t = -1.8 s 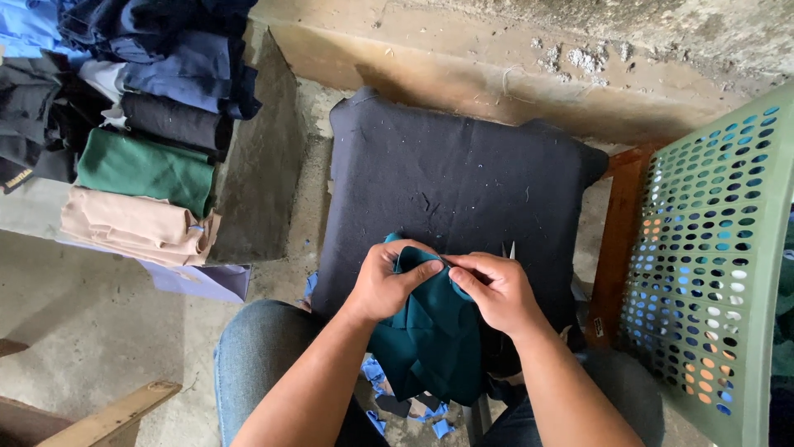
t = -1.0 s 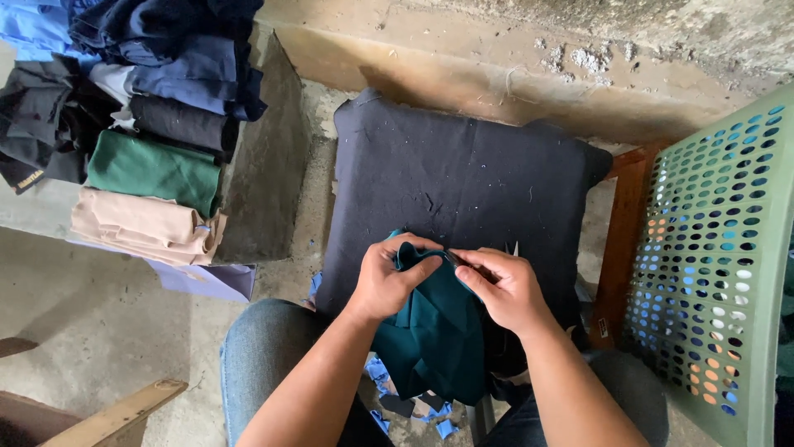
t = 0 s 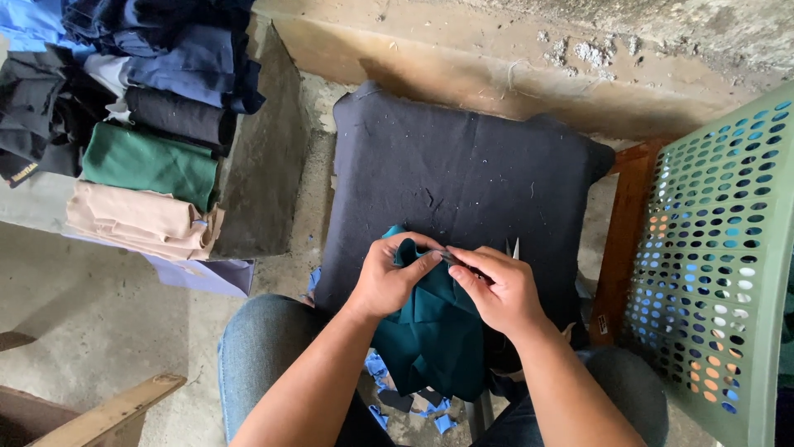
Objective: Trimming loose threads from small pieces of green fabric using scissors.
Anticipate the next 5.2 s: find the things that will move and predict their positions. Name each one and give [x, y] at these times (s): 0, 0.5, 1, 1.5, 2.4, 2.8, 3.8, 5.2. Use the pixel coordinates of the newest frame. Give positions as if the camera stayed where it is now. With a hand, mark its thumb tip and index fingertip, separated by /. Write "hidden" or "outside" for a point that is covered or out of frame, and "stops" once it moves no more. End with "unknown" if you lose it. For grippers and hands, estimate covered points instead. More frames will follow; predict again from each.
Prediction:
small metal thread snips: [468, 267] [467, 266] [465, 266] [485, 257] [487, 252] [488, 255] [474, 262] [473, 263]
left hand: [441, 250]/[444, 243] [439, 249]/[443, 244] [442, 248]/[444, 244] [431, 240]/[438, 240] [435, 248]/[444, 244] [438, 250]/[440, 244] [443, 257]/[444, 251] [447, 262]/[448, 260]
right hand: [452, 267]/[446, 251] [451, 268]/[446, 250] [450, 266]/[445, 251] [448, 274]/[472, 238] [469, 259]/[469, 253] [486, 258]/[483, 244] [458, 265]/[458, 253] [459, 267]/[455, 260]

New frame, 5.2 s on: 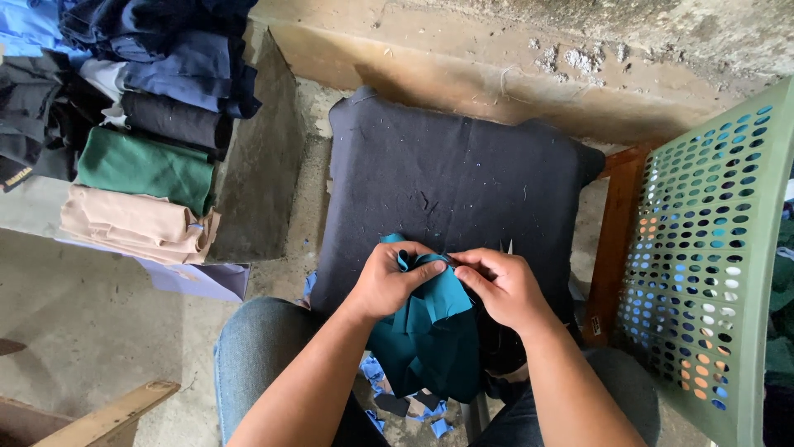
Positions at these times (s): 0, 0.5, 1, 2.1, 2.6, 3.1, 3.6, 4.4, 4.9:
small metal thread snips: [468, 264] [466, 263] [465, 267] [466, 267] [465, 267] [468, 266] [497, 252] [489, 265] [461, 255]
left hand: [442, 263]/[443, 261] [443, 266]/[444, 265] [446, 271]/[448, 269] [443, 260]/[440, 255] [445, 262]/[443, 255] [444, 262]/[442, 257] [425, 246]/[422, 249] [437, 266]/[427, 256] [423, 244]/[419, 246]
right hand: [454, 268]/[450, 261] [454, 264]/[452, 258] [451, 267]/[447, 264] [451, 266]/[445, 258] [452, 266]/[446, 259] [454, 262]/[446, 258] [463, 265]/[469, 257] [476, 265]/[461, 264] [459, 267]/[450, 266]

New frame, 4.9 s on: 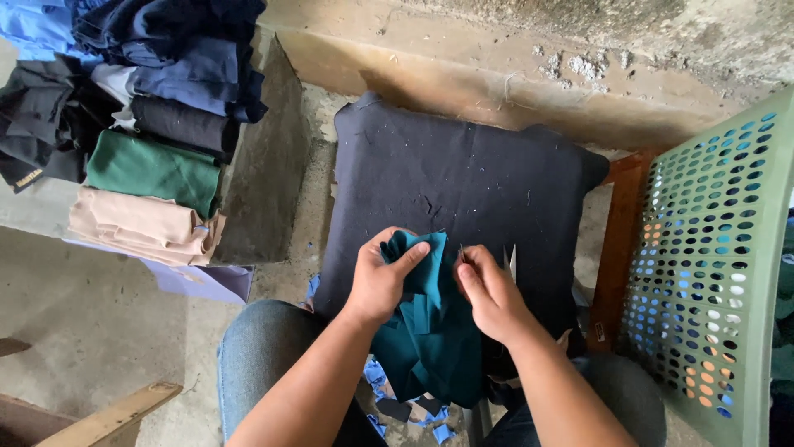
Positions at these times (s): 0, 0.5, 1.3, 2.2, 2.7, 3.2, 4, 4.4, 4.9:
small metal thread snips: [464, 258] [463, 261] [462, 260] [460, 261] [468, 270] [465, 275] stops
left hand: [426, 247]/[422, 248] [441, 258]/[439, 247] [439, 262]/[434, 232] [438, 264]/[432, 231] [438, 272]/[433, 228] [441, 277]/[438, 231] [443, 279]/[442, 268] stops
right hand: [462, 270]/[454, 269] [461, 265]/[450, 267] [460, 266]/[450, 274] [464, 265]/[451, 283] [474, 272]/[469, 293] [461, 281]/[458, 293] stops

